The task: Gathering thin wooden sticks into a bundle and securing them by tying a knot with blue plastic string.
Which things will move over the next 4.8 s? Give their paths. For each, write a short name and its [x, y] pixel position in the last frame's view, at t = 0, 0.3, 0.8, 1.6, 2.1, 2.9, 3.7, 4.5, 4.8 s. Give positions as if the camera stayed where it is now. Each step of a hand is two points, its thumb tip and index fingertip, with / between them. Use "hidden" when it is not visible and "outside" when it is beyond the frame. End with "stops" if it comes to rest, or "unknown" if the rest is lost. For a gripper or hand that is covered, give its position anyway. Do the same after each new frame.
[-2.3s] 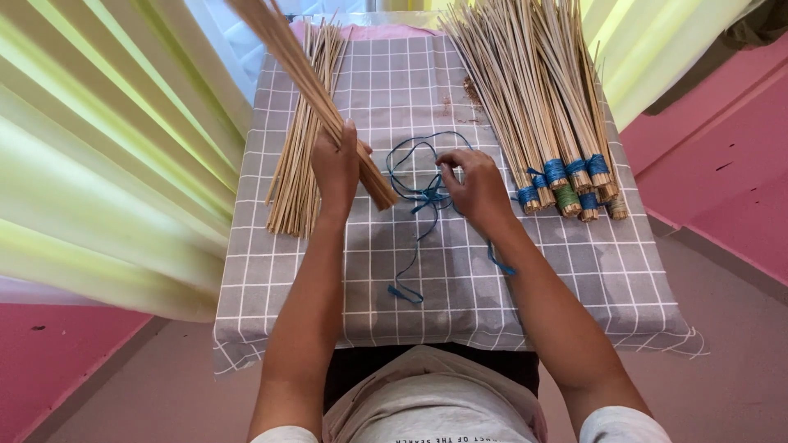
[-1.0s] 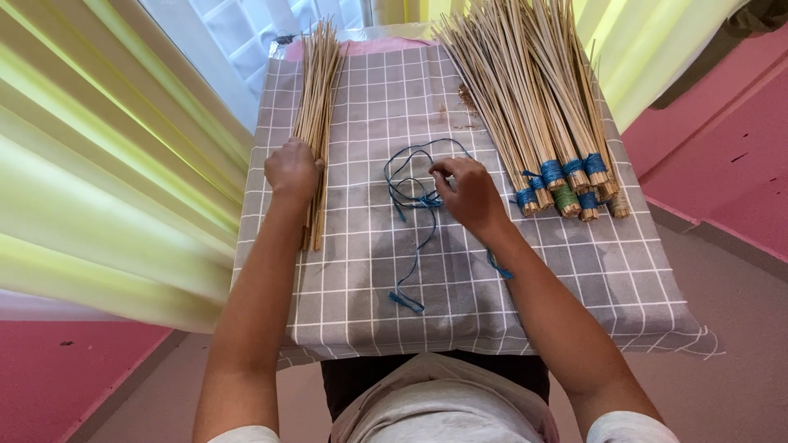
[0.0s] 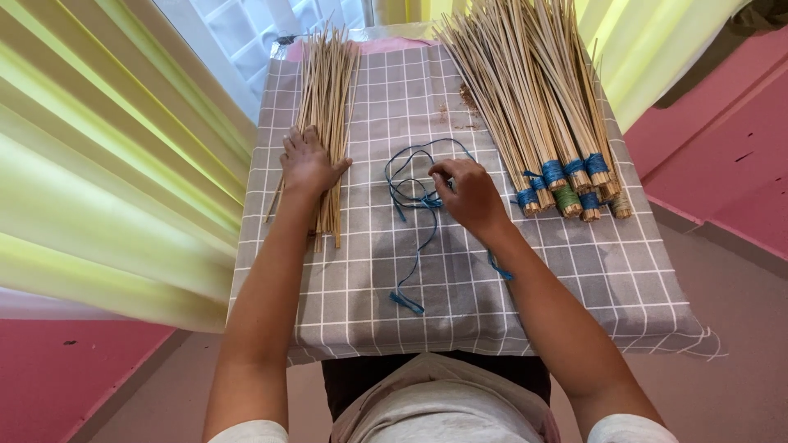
blue plastic string: [425, 199] [425, 199] [425, 199] [429, 203] [434, 198] [435, 193] [434, 187] stops
left hand: [349, 162]/[308, 130] [346, 157]/[308, 129] [347, 158]/[313, 130] [411, 284]/[390, 285] [413, 170]/[418, 162] [507, 271]/[498, 259] [403, 168]/[399, 165] [407, 155]/[405, 158] [417, 163]/[419, 162]
right hand: [434, 176]/[430, 169] [433, 177]/[430, 169] [433, 175]/[431, 168] [464, 153]/[453, 150] [477, 142]/[468, 140] [515, 134]/[504, 129] [494, 138]/[484, 137] [485, 143]/[474, 141] [485, 143]/[474, 142]

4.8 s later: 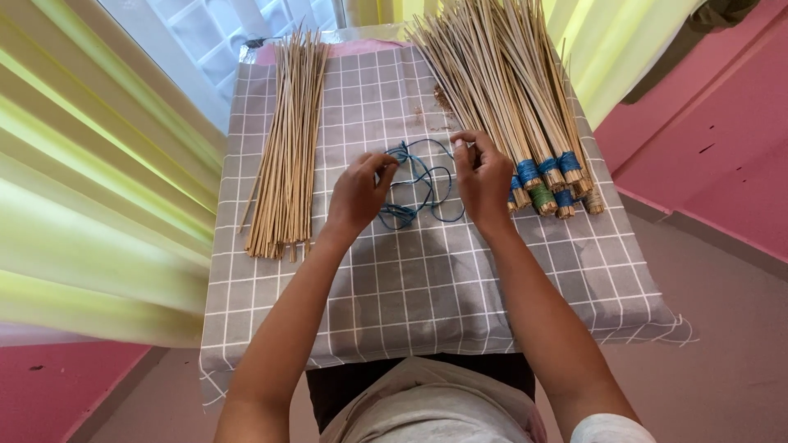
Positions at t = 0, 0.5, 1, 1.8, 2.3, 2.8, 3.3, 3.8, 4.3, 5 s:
bundle of thin wooden sticks: [539, 86] [539, 86] [542, 81] [552, 35] [413, 60] [304, 97] [305, 103] [313, 100] [253, 109] [308, 108]
blue plastic string: [414, 187] [397, 186] stops
blue plastic string: [568, 161] hidden hidden hidden [438, 173] [374, 217] [354, 224] [347, 227] [357, 204] [368, 231]
left hand: [395, 165]/[397, 164] [383, 169]/[388, 165] [382, 170]/[387, 168] [370, 167]/[373, 155] [380, 165]/[384, 153] [346, 142]/[368, 158] [340, 141]/[346, 158] [340, 143]/[346, 162] [308, 134]/[314, 148] [341, 148]/[348, 162]
right hand: [462, 144]/[451, 143] [548, 92]/[539, 94] [550, 130]/[567, 131] [562, 95]/[579, 98] [430, 111]/[416, 118] [362, 172]/[361, 193] [363, 212]/[351, 206] [363, 225]/[354, 219] [380, 198]/[368, 198] [393, 219]/[383, 222]

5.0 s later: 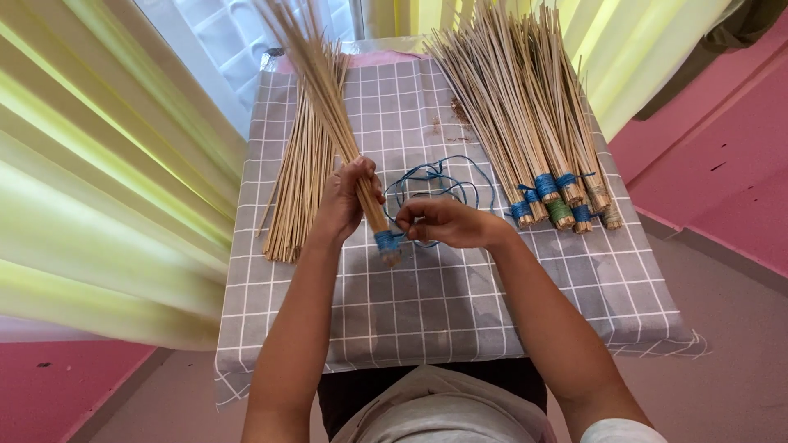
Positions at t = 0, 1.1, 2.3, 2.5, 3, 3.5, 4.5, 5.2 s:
bundle of thin wooden sticks: [332, 117] [291, 116] [294, 114] [293, 112] [279, 114] [280, 111] [330, 124] [317, 137]
blue plastic string: [388, 240] [458, 280] [470, 282] [468, 260] [420, 181] [420, 181] hidden hidden
left hand: [362, 157]/[368, 172] [362, 155]/[371, 169] [363, 157]/[383, 179] [362, 155]/[374, 169] [357, 153]/[366, 161] [362, 157]/[371, 164] [349, 163]/[334, 184] [326, 164]/[310, 163]
right hand: [411, 228]/[401, 232] [440, 172]/[439, 165] [430, 383]/[428, 385] [474, 271]/[465, 269] [509, 185]/[487, 171] [402, 203]/[410, 183] [442, 186]/[439, 181] [416, 176]/[417, 169]

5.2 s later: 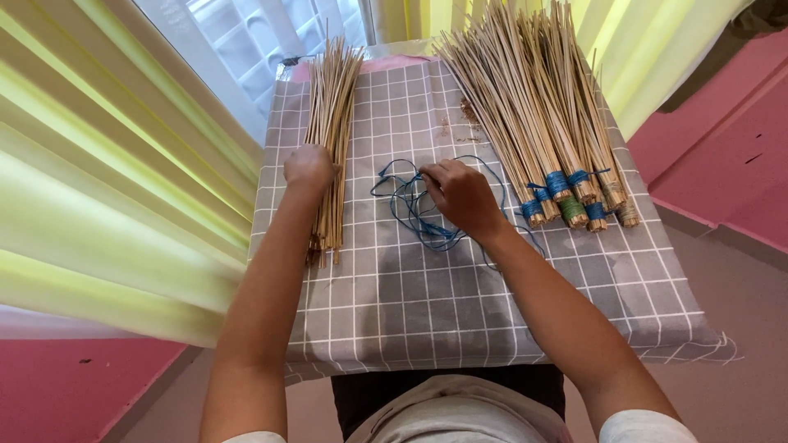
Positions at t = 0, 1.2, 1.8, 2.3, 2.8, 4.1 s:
left hand: [336, 168]/[321, 167] [337, 165]/[316, 165] [350, 158]/[320, 143] [353, 158]/[332, 133] [369, 165]/[367, 155] [358, 169]/[352, 157]

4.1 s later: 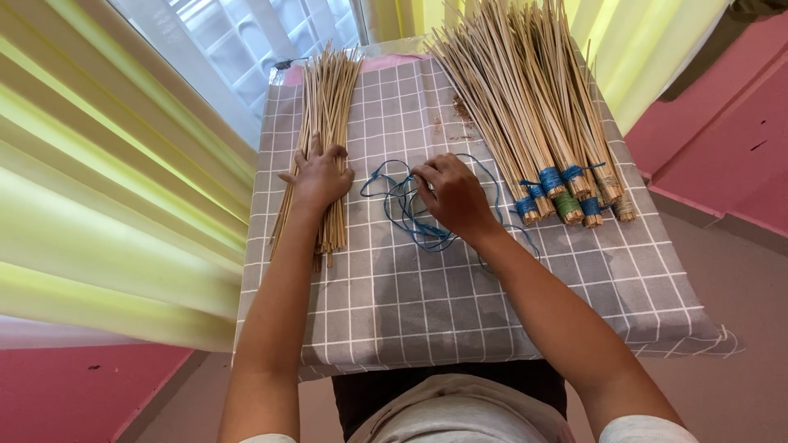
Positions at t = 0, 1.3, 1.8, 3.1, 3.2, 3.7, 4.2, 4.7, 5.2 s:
pile of loose wooden sticks: [321, 153] [322, 153] [319, 149] [301, 164] stops
bundle of thin wooden sticks: [545, 100] [545, 100] [545, 100] [552, 91] [549, 96] [544, 94] [548, 97] [550, 89] [585, 86]
left hand: [351, 172]/[346, 160] [346, 176]/[341, 144] [351, 176]/[346, 152] [411, 164]/[413, 151] [409, 164]/[412, 152] [413, 171]/[416, 159] [412, 174]/[416, 164] stops
right hand: [414, 179]/[414, 171] [413, 179]/[412, 170] [413, 179]/[414, 172] [556, 140]/[570, 140] [558, 137]/[571, 139] [551, 141]/[576, 133] [571, 143]/[588, 134] [578, 143]/[591, 120] [627, 143]/[641, 132]

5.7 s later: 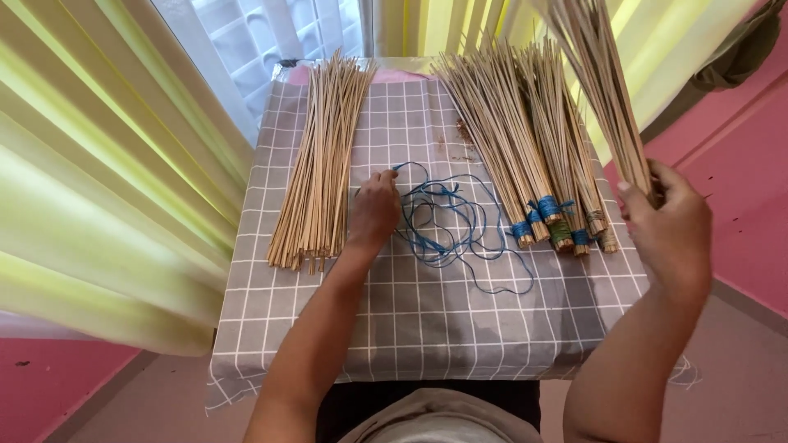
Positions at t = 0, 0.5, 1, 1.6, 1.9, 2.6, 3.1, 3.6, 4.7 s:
bundle of thin wooden sticks: [612, 105] [478, 82] [374, 112] [324, 112] [315, 121] [355, 114] [361, 113] [327, 120] [331, 118]
blue plastic string: hidden [494, 180] [427, 221] [391, 208] [378, 216] [374, 227] [372, 230] [386, 218] [397, 243]
left hand: [392, 184]/[397, 176] [408, 174]/[423, 169] [385, 152]/[418, 146] [360, 141]/[370, 140] [346, 139]/[360, 149] [369, 145]/[377, 148] [375, 147]/[373, 150] [357, 142]/[361, 160] [363, 146]/[372, 165]
right hand: [622, 185]/[639, 165] [485, 132]/[485, 119] [411, 179]/[401, 180] [387, 221]/[388, 194] [390, 214]/[386, 196] [383, 231]/[382, 227] [379, 233]/[381, 230] [399, 222]/[403, 215] [396, 233]/[391, 228]

